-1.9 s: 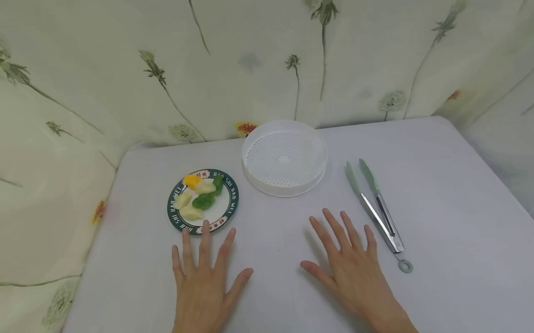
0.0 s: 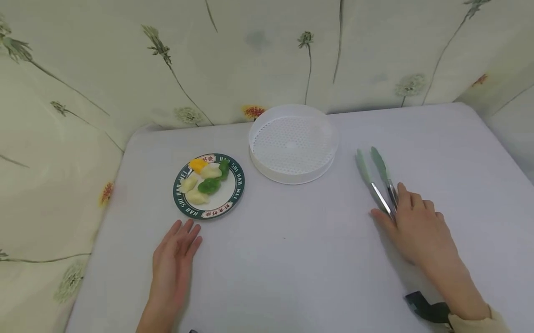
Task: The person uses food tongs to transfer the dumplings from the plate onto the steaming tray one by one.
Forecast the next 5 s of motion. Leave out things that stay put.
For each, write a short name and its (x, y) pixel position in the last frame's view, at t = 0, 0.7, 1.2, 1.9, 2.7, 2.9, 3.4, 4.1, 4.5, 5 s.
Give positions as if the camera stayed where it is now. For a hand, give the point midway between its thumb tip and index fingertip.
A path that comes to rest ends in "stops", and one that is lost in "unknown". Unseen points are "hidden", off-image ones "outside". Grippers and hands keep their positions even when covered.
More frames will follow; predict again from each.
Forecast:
metal tongs with green tips: (387, 199) (386, 197) (388, 196) (391, 194) (346, 196) (333, 200) (289, 208) (245, 212) (238, 210) (232, 209)
right hand: (393, 198) (392, 198) (395, 198) (397, 195) (352, 197) (339, 200) (300, 207) (259, 211) (250, 209) (249, 203)

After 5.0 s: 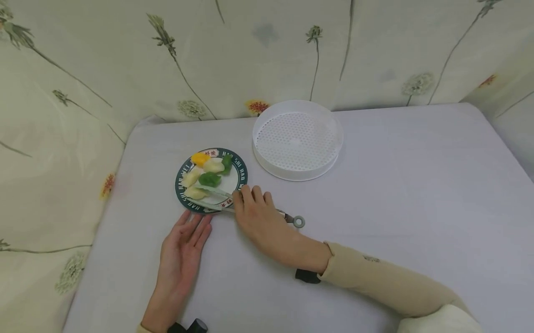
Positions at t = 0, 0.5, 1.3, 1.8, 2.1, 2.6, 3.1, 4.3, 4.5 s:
metal tongs with green tips: (236, 205) (240, 202) (258, 199) (289, 177) (309, 171) (316, 171) (314, 171) (266, 189) (261, 190)
white dumpling: (195, 193) (199, 192) (210, 185) (245, 156) (265, 145) (276, 150) (270, 158) stops
right hand: (252, 200) (258, 199) (271, 200) (301, 180) (318, 173) (324, 176) (322, 173) (277, 190) (271, 191)

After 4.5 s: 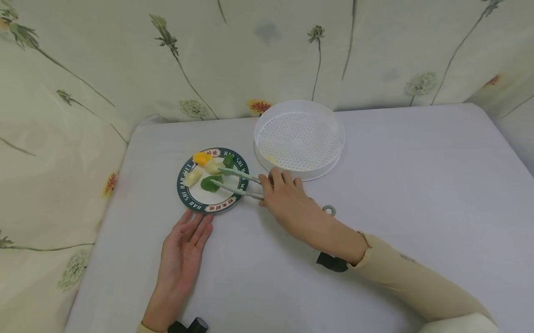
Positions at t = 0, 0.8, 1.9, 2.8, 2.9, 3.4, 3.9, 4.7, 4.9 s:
metal tongs with green tips: (262, 190) (252, 191) (251, 190) (259, 185) (263, 183) (289, 165) (316, 157) (322, 162) (324, 160)
green dumpling: (211, 184) (211, 182) (209, 184) (212, 179) (214, 177) (237, 152) (272, 141) (278, 149) (280, 149)
right hand: (272, 191) (265, 195) (266, 193) (272, 191) (274, 189) (298, 171) (326, 162) (332, 168) (332, 163)

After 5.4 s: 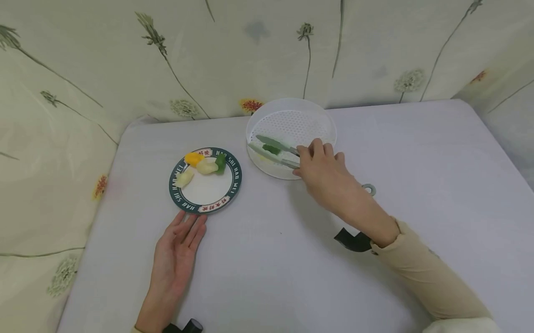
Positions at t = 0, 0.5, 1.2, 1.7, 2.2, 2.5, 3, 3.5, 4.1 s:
metal tongs with green tips: (300, 161) (270, 166) (246, 168) (241, 171) (239, 178) (238, 180) (239, 179) (242, 178) (265, 162)
white dumpling: (207, 166) (207, 166) (207, 166) (207, 168) (208, 174) (208, 175) (208, 174) (209, 172) (229, 151)
right hand: (308, 163) (281, 172) (260, 173) (256, 175) (257, 178) (256, 178) (257, 179) (260, 177) (278, 166)

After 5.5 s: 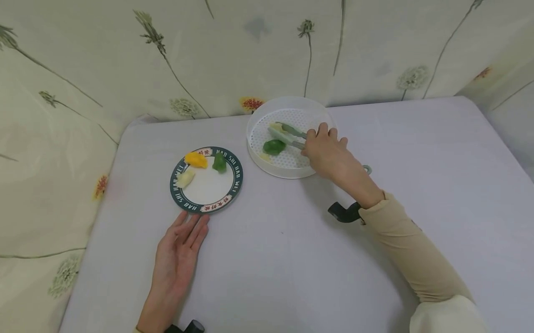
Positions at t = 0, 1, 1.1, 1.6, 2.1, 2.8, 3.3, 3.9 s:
metal tongs with green tips: (307, 142) (311, 145) (312, 144) (325, 149) (318, 146) (271, 165) (254, 171) (251, 172)
right hand: (318, 151) (322, 150) (323, 150) (336, 157) (328, 152) (282, 171) (268, 178) (272, 176)

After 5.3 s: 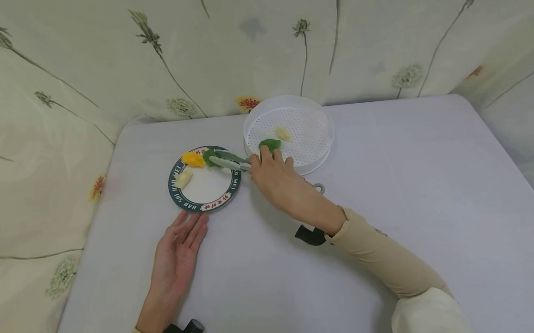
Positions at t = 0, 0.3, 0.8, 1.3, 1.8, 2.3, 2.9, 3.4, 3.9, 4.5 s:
metal tongs with green tips: (252, 166) (254, 165) (278, 147) (299, 139) (298, 140) (278, 150) (250, 168) (233, 179) (220, 177) (232, 180)
green dumpling: (210, 158) (210, 155) (231, 132) (259, 126) (265, 135) stops
right hand: (268, 172) (270, 169) (289, 153) (310, 145) (310, 148) (290, 156) (265, 174) (252, 179) (238, 178) (248, 183)

